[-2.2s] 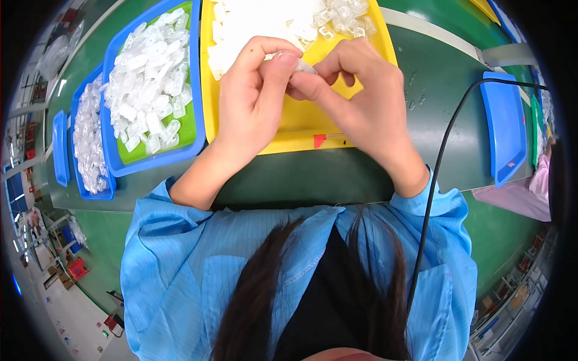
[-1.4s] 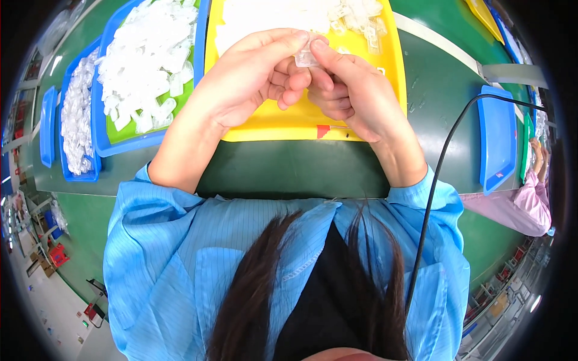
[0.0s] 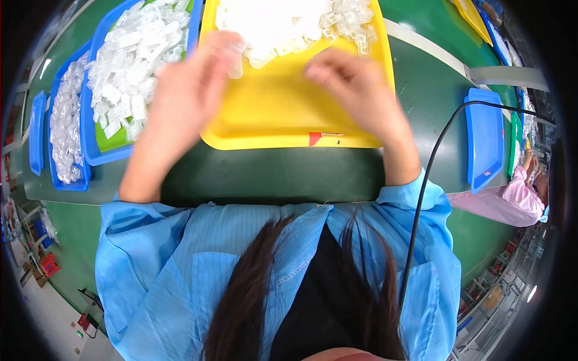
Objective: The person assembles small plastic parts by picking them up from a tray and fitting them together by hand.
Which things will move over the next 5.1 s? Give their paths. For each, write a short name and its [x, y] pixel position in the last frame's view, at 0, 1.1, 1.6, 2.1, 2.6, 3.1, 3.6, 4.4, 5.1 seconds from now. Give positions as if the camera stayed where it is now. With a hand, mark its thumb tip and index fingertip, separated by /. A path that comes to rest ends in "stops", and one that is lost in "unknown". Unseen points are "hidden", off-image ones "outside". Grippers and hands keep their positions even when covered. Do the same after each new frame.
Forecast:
translucent plastic base plate: hidden [307, 55] [302, 48] [304, 51] [309, 56] [309, 55] [312, 50] [314, 61] [254, 78]
left hand: [231, 58]/[238, 43] [295, 52]/[295, 39] [296, 60]/[305, 38] [299, 61]/[303, 45] [296, 70]/[302, 51] [298, 72]/[301, 41] [302, 67]/[309, 35] [313, 95]/[325, 60] [251, 87]/[253, 74]
right hand: [311, 74]/[311, 68] [315, 59]/[311, 48] [315, 55]/[313, 50] [315, 60]/[317, 52] [318, 62]/[319, 58] [313, 59]/[317, 57] [319, 55]/[322, 52] [316, 61]/[319, 53] [308, 69]/[309, 62]

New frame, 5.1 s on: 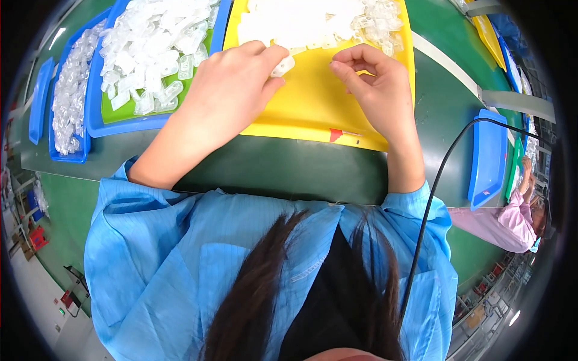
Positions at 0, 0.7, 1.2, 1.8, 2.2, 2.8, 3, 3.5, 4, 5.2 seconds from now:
translucent plastic base plate: [282, 66] [342, 54] [349, 52] [337, 49] [329, 61] [335, 60] [334, 63] [336, 60] [335, 58] [343, 56]
small clear plastic hook: hidden [346, 54] [355, 51] [341, 52] [334, 64] [347, 68] [345, 70] [347, 68] [345, 64] [351, 64]
left hand: [277, 75]/[281, 62] [340, 71]/[346, 45] [336, 61]/[344, 37] [345, 67]/[341, 49] [341, 71]/[339, 53] [331, 65]/[340, 54] [329, 60]/[341, 55] [326, 58]/[343, 51] [325, 58]/[343, 52] [335, 57]/[333, 41]
right hand: [336, 67]/[338, 60] [350, 64]/[351, 40] [354, 64]/[356, 46] [356, 69]/[364, 57] [353, 81]/[359, 69] [352, 76]/[364, 60] [346, 80]/[354, 61] [352, 78]/[368, 64] [351, 77]/[367, 61] [346, 77]/[363, 62]

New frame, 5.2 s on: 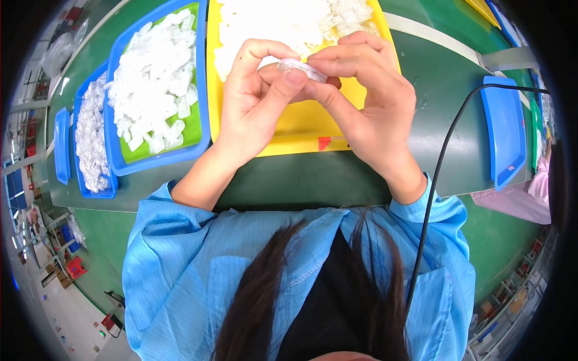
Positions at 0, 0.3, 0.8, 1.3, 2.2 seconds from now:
small clear plastic hook: [311, 74] [312, 71] [297, 68] hidden hidden
left hand: [293, 73]/[290, 57] [282, 55]/[291, 40] [292, 47]/[311, 59] [163, 56]/[155, 39] [268, 63]/[265, 57]
right hand: [312, 87]/[320, 69] [319, 78]/[330, 64] [312, 60]/[306, 92] [360, 56]/[362, 57] [343, 60]/[347, 49]

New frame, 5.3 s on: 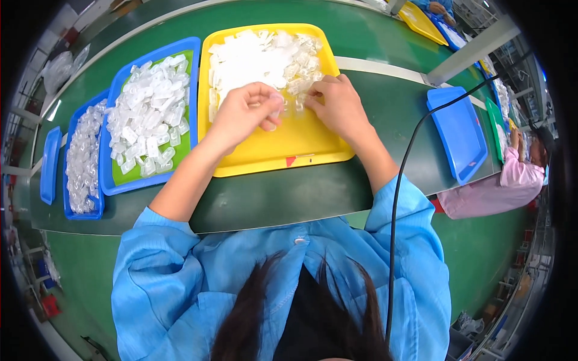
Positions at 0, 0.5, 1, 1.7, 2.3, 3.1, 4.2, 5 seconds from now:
translucent plastic base plate: [276, 101] [276, 88] [277, 92] [280, 97] [280, 103] [275, 100] [273, 102] [270, 108]
small clear plastic hook: [302, 99] [283, 85] [280, 96] [282, 100] [282, 103] [278, 102] [279, 103] [278, 108]
left hand: [281, 105]/[281, 107] [271, 94]/[277, 86] [272, 99]/[279, 89] [271, 110]/[277, 92] [277, 119]/[280, 100] [277, 108]/[278, 93] [281, 110]/[282, 95] [274, 114]/[273, 99]
right hand: [312, 99]/[318, 95] [286, 92]/[285, 88] [285, 101]/[286, 96] [284, 101]/[287, 99] [285, 105]/[289, 102] [285, 110]/[287, 100] [286, 113]/[290, 102] [285, 119]/[289, 103]

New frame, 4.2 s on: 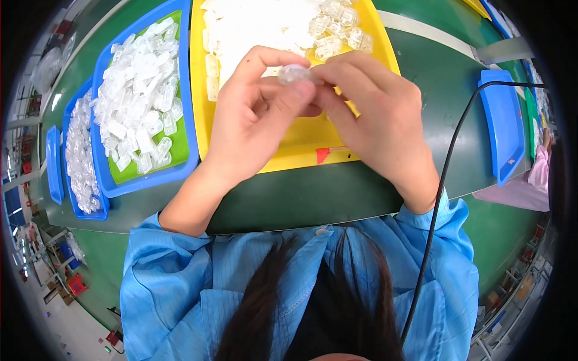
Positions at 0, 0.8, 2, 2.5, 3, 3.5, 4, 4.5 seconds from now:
translucent plastic base plate: [296, 76] [292, 90] [298, 70] [305, 77] [198, 25] hidden hidden hidden
small clear plastic hook: [305, 78] [305, 90] [307, 75] [305, 80] hidden hidden hidden hidden
translucent plastic base plate: [295, 98] [295, 98] [295, 98] [295, 98] [295, 98] [297, 83] [298, 68] [294, 67]
small clear plastic hook: [334, 110] [334, 110] [334, 110] [334, 110] [334, 110] [332, 101] [299, 82] [294, 81]
left hand: [310, 91]/[310, 66] [299, 101]/[297, 75] [289, 71]/[309, 57] [293, 65]/[313, 80] [205, 45]/[197, 25] [279, 98]/[303, 89] [296, 77]/[299, 59] [293, 76]/[300, 60]
right hand: [317, 92]/[324, 76] [317, 105]/[324, 81] [319, 86]/[330, 71] [313, 65]/[311, 103] [346, 57]/[355, 61] [328, 108]/[344, 89] [314, 77]/[313, 67] [312, 78]/[313, 67]

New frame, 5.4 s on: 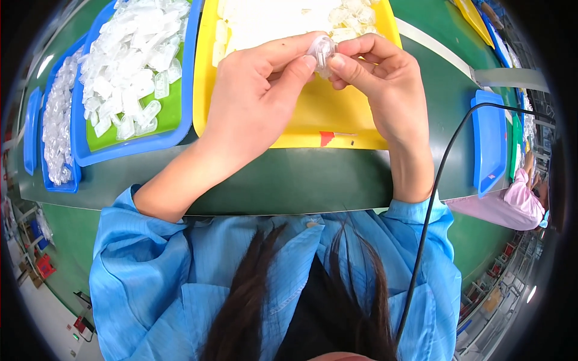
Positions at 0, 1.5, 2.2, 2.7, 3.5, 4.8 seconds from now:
translucent plastic base plate: [321, 52] [316, 60] [328, 55] [307, 54] [308, 77] [308, 69]
small clear plastic hook: [323, 60] [317, 65] [331, 55] [319, 58] [316, 75] [326, 74]
left hand: [309, 60]/[319, 43] [309, 86]/[309, 51] [310, 72]/[312, 57] [319, 63]/[317, 49] [322, 83]/[316, 68] [306, 66]/[322, 61]
right hand: [334, 60]/[333, 55] [319, 63]/[326, 56] [329, 65]/[331, 55] [326, 73]/[327, 51] [316, 90]/[325, 70] [322, 87]/[344, 73]

